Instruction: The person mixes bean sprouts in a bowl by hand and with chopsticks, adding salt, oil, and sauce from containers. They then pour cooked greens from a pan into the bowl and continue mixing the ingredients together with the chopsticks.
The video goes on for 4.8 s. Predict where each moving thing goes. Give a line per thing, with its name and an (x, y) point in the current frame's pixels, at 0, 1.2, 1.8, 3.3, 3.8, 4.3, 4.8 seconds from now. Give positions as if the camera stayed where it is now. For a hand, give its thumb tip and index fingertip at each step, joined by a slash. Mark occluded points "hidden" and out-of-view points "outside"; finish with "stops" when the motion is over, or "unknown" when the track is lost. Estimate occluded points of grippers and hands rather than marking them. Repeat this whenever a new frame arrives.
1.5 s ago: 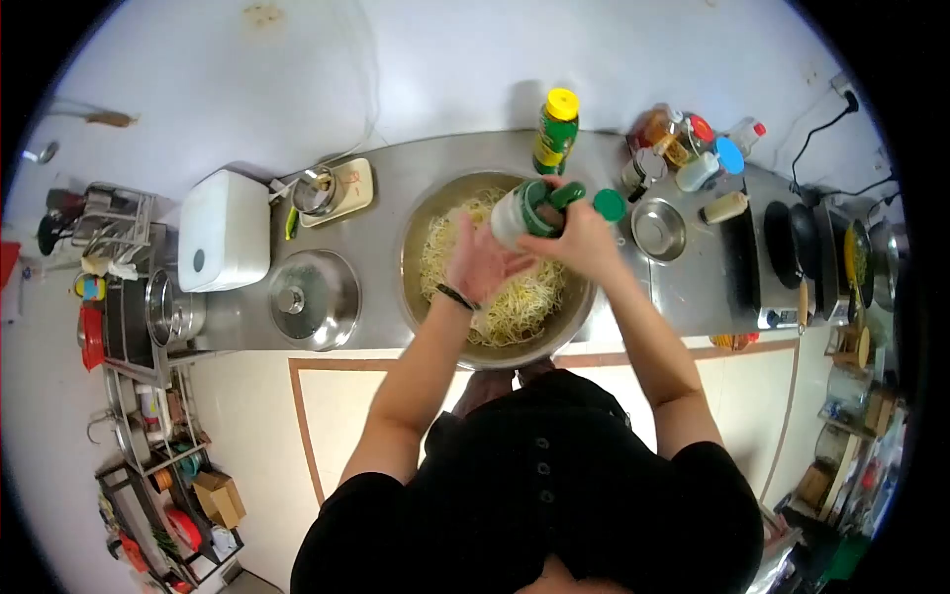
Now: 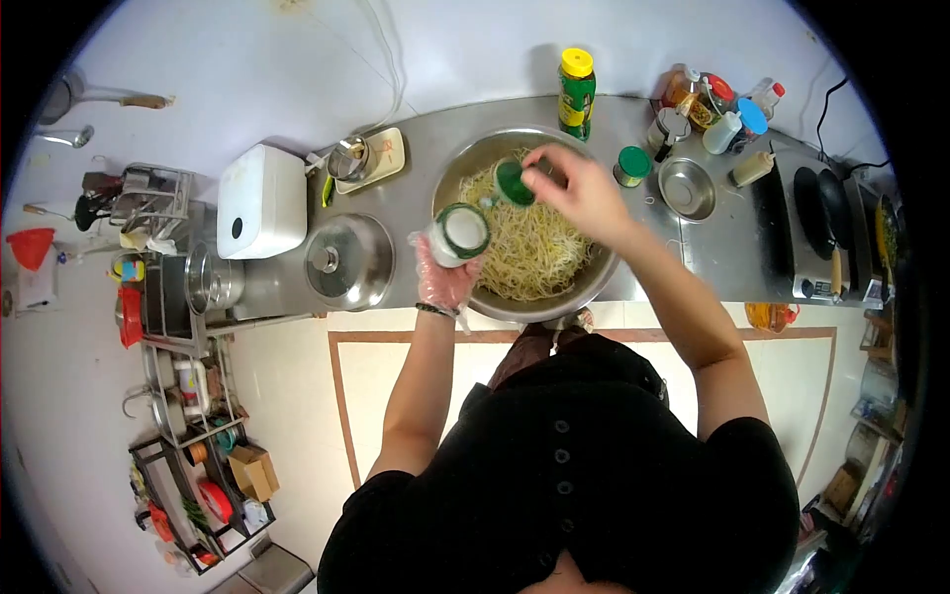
glass salt jar with green rim: (457, 236) (486, 217) (420, 254) (470, 200) (403, 137) (416, 140) (416, 140)
green jar lid with attached spoon: (515, 181) (525, 207) (566, 148) (471, 189) (404, 129) (415, 136) (415, 136)
pair of dark chopsticks: hidden (582, 236) (630, 176) (538, 193) (455, 122) (615, 68) (646, 111)
left hand: (412, 236)/(457, 223) (447, 215)/(481, 202) (378, 263)/(423, 240) (427, 196)/(478, 183) (389, 138)/(410, 137) (400, 151)/(403, 150) (613, 126)/(617, 87)
right hand: (533, 173)/(538, 156) (535, 193)/(542, 192) (578, 129)/(578, 135) (474, 197)/(481, 168) (405, 156)/(405, 116) (541, 66)/(559, 59) (575, 74)/(583, 65)

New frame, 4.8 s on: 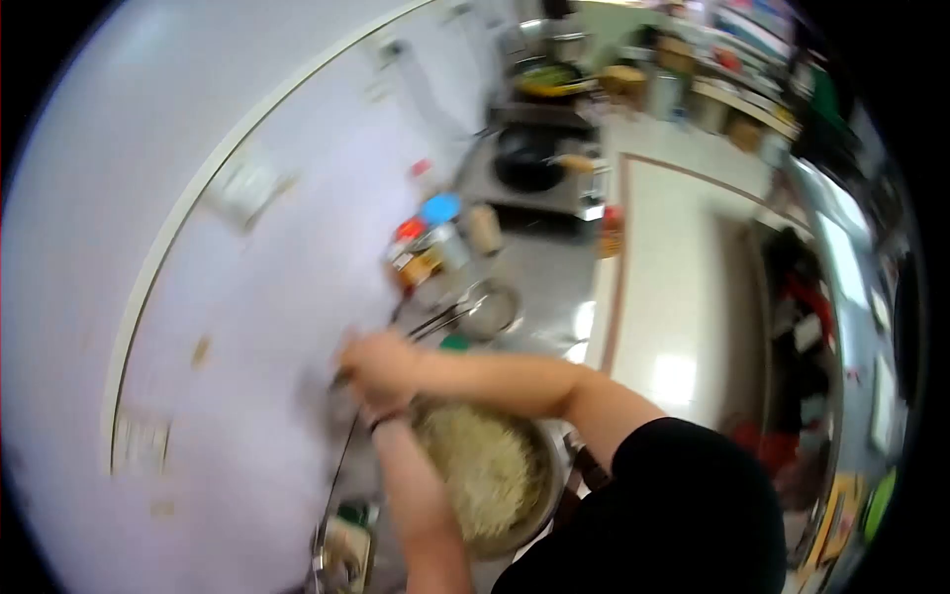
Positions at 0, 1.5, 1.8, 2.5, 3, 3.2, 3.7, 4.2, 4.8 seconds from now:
pair of dark chopsticks: (413, 336) (477, 440) (475, 431) (443, 440) (427, 430) (445, 434) (427, 443) (437, 387) (608, 338)
green sauce bottle with yellow cap: hidden (411, 492) (404, 482) (364, 517) (362, 479) (368, 487) (364, 510) (360, 500) (370, 363)
left hand: (415, 363)/(383, 340) (448, 508)/(399, 488) (442, 494)/(395, 478) (428, 517)/(380, 504) (413, 491)/(363, 473) (426, 506)/(378, 487) (404, 508)/(366, 492) (346, 530)/(330, 493) (359, 369)/(369, 352)
right hand: (361, 379)/(355, 367) (449, 510)/(405, 457) (443, 501)/(395, 446) (428, 515)/(369, 470) (411, 491)/(371, 446) (434, 502)/(377, 456) (407, 508)/(369, 467) (415, 448)/(395, 433) (579, 364)/(581, 352)

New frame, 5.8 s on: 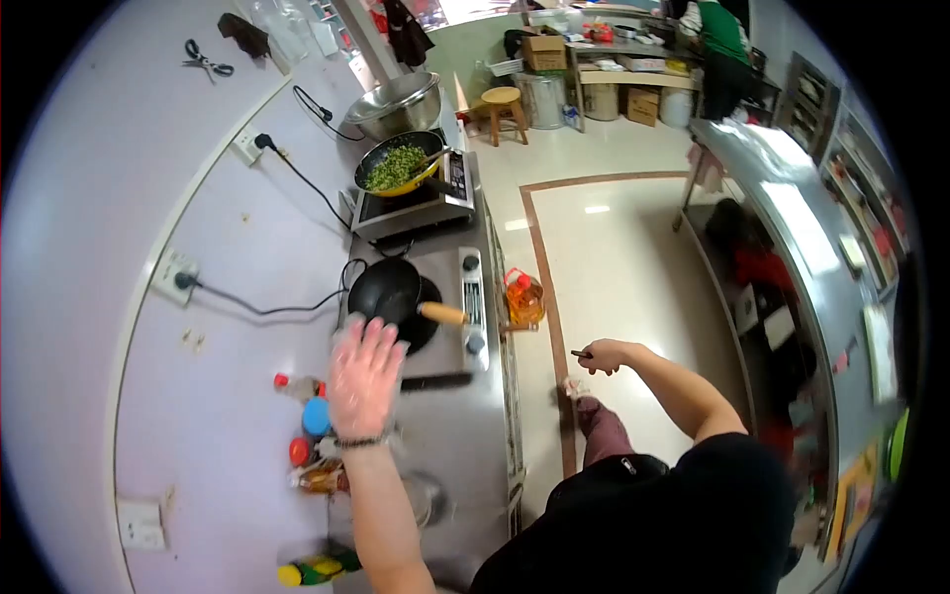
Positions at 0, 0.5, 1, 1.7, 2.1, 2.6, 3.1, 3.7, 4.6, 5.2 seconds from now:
pair of dark chopsticks: (598, 356) (642, 249) (515, 176) (499, 569) (453, 561) outside outside outside outside outside
yellow frying pan with black interior: (399, 165) (399, 167) (386, 239) outside outside outside outside outside outside outside
wooden spatula: (432, 159) (432, 159) (432, 159) (442, 578) (451, 577) outside outside outside outside outside
left hand: (340, 347)/(362, 323) (437, 171)/(440, 177) (478, 290)/(474, 291) outside outside outside outside outside outside outside
right hand: (582, 363)/(594, 371) (628, 251)/(635, 254) (499, 214)/(462, 192) outside outside outside outside outside outside outside

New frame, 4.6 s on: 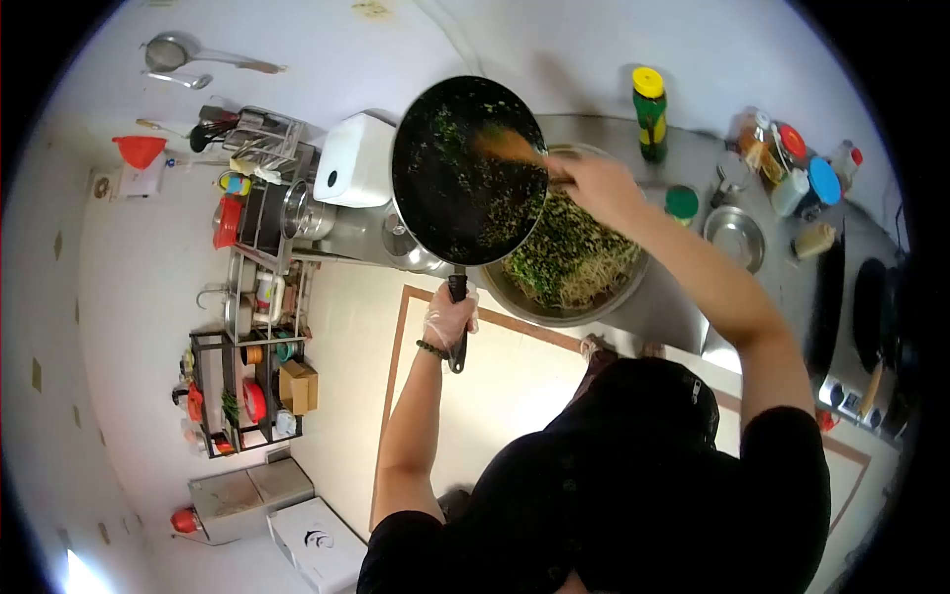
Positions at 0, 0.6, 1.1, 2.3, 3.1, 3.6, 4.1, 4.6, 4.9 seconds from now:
pair of dark chopsticks: (601, 184) (593, 199) (648, 215) (669, 236) (599, 190) (618, 185) (627, 220) (657, 232) (667, 244)
yellow frying pan with black interior: (469, 171) (490, 150) (487, 151) (476, 189) (478, 196) (491, 196) (487, 164) (495, 160) (485, 159)
wooden spatula: (520, 153) (495, 209) (554, 220) (586, 229) (486, 146) (516, 148) (528, 185) (560, 222) (574, 221)
left hand: (477, 297)/(471, 297) (466, 277)/(462, 271) (463, 277)/(459, 272) (469, 310)/(462, 305) (483, 332)/(476, 327) (498, 327)/(495, 323) (501, 304)/(497, 299) (464, 289)/(460, 278) (453, 287)/(452, 275)
right hand: (569, 189)/(552, 165) (549, 216)/(530, 203) (599, 236)/(575, 217) (615, 253)/(593, 225) (556, 195)/(529, 169) (567, 186)/(551, 164) (570, 220)/(556, 199) (589, 243)/(584, 231) (604, 253)/(592, 233)

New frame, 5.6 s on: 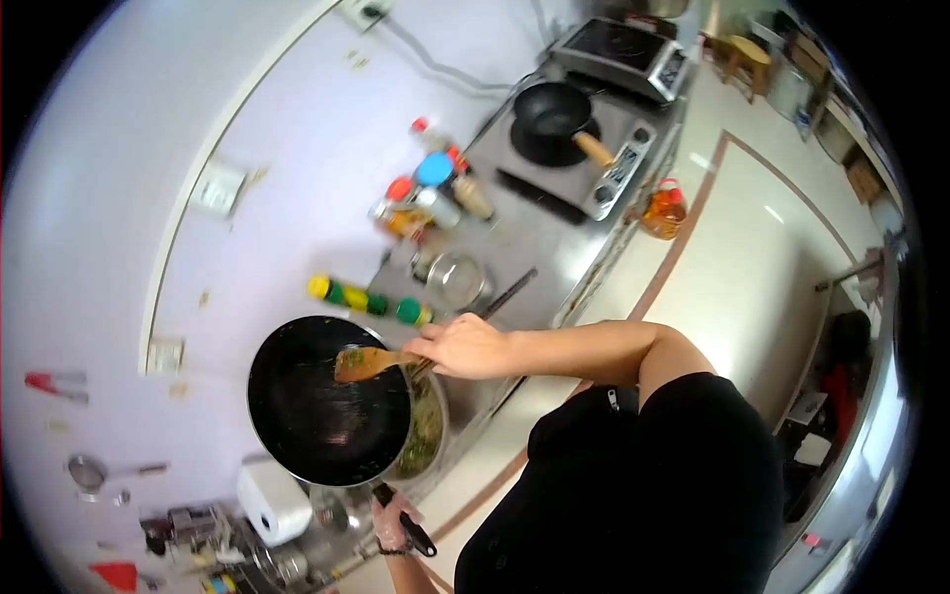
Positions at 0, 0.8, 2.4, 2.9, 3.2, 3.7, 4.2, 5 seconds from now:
pair of dark chopsticks: (478, 321) hidden hidden outside (806, 567) outside hidden hidden
yellow frying pan with black interior: (330, 401) (638, 15) hidden hidden hidden hidden hidden hidden
wooden spatula: (380, 361) (668, 33) hidden hidden hidden hidden hidden hidden
large steel bowl of bean sprouts: (407, 422) (407, 422) (441, 480) (805, 537) (854, 497) hidden hidden hidden
left hand: (403, 493)/(396, 488) (648, 65)/(646, 70) (507, 529)/(508, 524) (858, 482)/(857, 483) unknown
right hand: (440, 361)/(418, 343) (813, 207)/(813, 206) (359, 439)/(346, 432) outside (813, 560)/(804, 563) unknown

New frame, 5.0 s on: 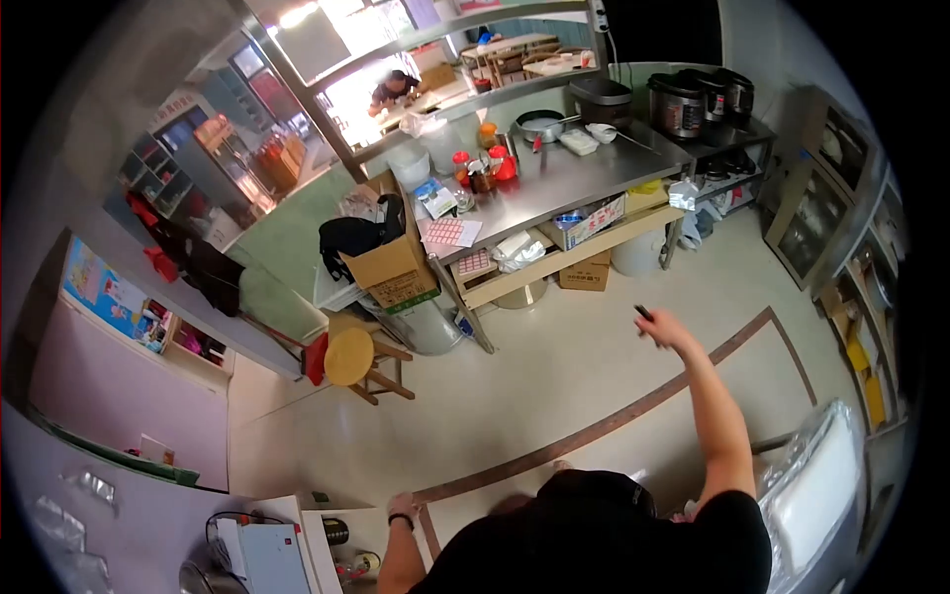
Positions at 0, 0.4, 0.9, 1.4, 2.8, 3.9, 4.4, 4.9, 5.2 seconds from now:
pair of dark chopsticks: (656, 325) (537, 182) (551, 254) (565, 371) hidden hidden hidden hidden hidden
oil dispenser with red lid: (502, 165) (502, 165) (501, 162) (559, 325) hidden hidden hidden hidden hidden
left hand: (410, 495)/(411, 498) (425, 433)/(421, 438) (425, 314)/(423, 324) (475, 314)/(469, 318) outside outside outside outside outside
right hand: (637, 321)/(643, 334) (525, 182)/(528, 181) (502, 162)/(509, 176) (559, 342)/(557, 357) unknown

